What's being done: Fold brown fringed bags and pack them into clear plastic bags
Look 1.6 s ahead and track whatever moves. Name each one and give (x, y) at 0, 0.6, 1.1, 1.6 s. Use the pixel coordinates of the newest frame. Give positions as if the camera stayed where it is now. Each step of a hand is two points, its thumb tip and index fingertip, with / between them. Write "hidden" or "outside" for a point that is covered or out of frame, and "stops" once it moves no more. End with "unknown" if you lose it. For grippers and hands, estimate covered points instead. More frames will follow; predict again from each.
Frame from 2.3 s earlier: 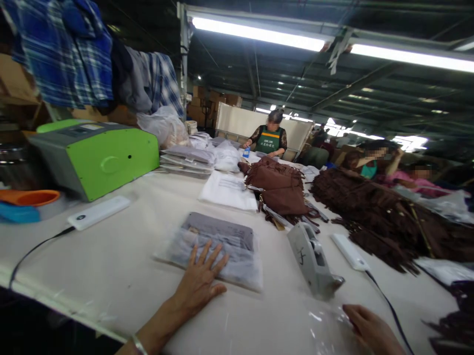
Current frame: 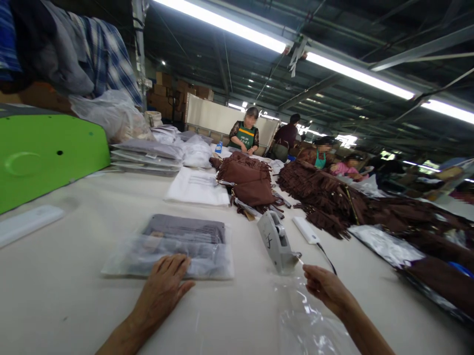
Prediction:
left hand: (189, 276)/(190, 261) (194, 287)/(189, 263) (189, 263)/(187, 263) (187, 275)/(185, 255)
right hand: (299, 263)/(307, 271) (197, 256)/(202, 260) (144, 254)/(143, 243) (179, 223)/(180, 209)

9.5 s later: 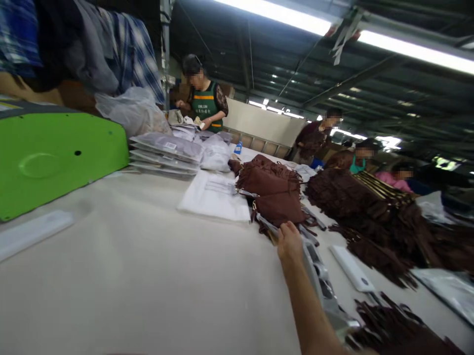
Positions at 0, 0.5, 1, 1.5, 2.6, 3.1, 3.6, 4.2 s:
brown fringed bag: (280, 209) (280, 207) (281, 205) (263, 218) (175, 242) (111, 75) (205, 296) (199, 312)

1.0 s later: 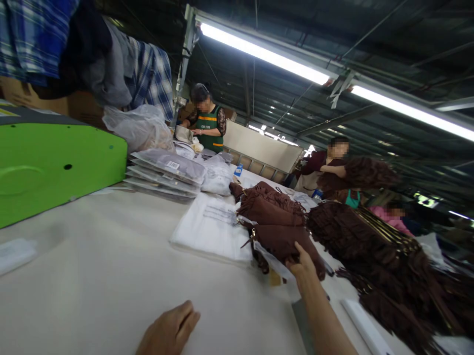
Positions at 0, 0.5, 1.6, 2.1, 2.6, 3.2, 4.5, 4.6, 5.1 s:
brown fringed bag: (287, 246) (282, 278) (167, 307) (150, 117) outside outside outside outside outside
left hand: (194, 313)/(188, 331) (200, 316)/(206, 289) (148, 293)/(150, 279) (134, 254)/(151, 201) outside outside outside outside outside
right hand: (292, 232)/(288, 232) (300, 263)/(291, 242) outside unknown

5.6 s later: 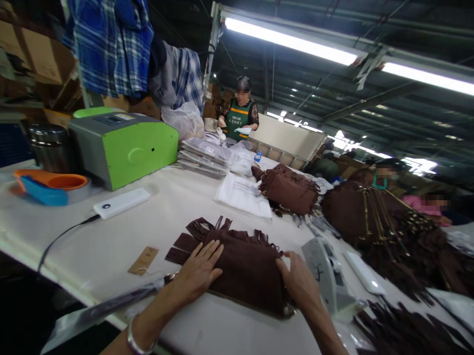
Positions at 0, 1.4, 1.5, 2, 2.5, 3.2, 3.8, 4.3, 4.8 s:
left hand: (219, 266)/(225, 247) (189, 243)/(184, 237) (190, 244)/(187, 240) (221, 241)/(216, 244) (174, 265)/(180, 261) (207, 270)/(211, 270) (183, 245)/(192, 242) (191, 247)/(194, 245) (211, 245)/(218, 240)
right hand: (279, 257)/(281, 254) (209, 264)/(203, 264) (210, 265)/(204, 264) (234, 256)/(229, 251) (228, 263)/(221, 261) (223, 242)/(226, 248) (220, 258)/(218, 261) (221, 268)/(220, 269) (242, 257)/(242, 259)

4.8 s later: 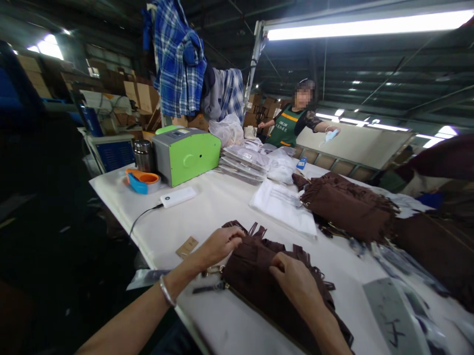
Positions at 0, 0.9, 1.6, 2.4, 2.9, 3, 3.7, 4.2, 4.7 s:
brown fringed bag: (273, 286) (276, 270) (278, 276) (279, 277) (282, 282) (284, 282) (279, 285) (270, 279) (267, 279)
left hand: (242, 246)/(249, 244) (270, 289)/(268, 253) (334, 354)/(338, 301) (322, 340)/(331, 348) (328, 332)/(347, 342) (329, 336)/(349, 346) (313, 322)/(324, 302) (290, 269)/(297, 260) (307, 282)/(308, 280)
right hand: (275, 269)/(273, 272) (286, 277)/(282, 278) outside outside outside/(328, 341) (373, 349)/(335, 327) (374, 324)/(344, 302) (276, 297)/(296, 284) (276, 296)/(294, 280)

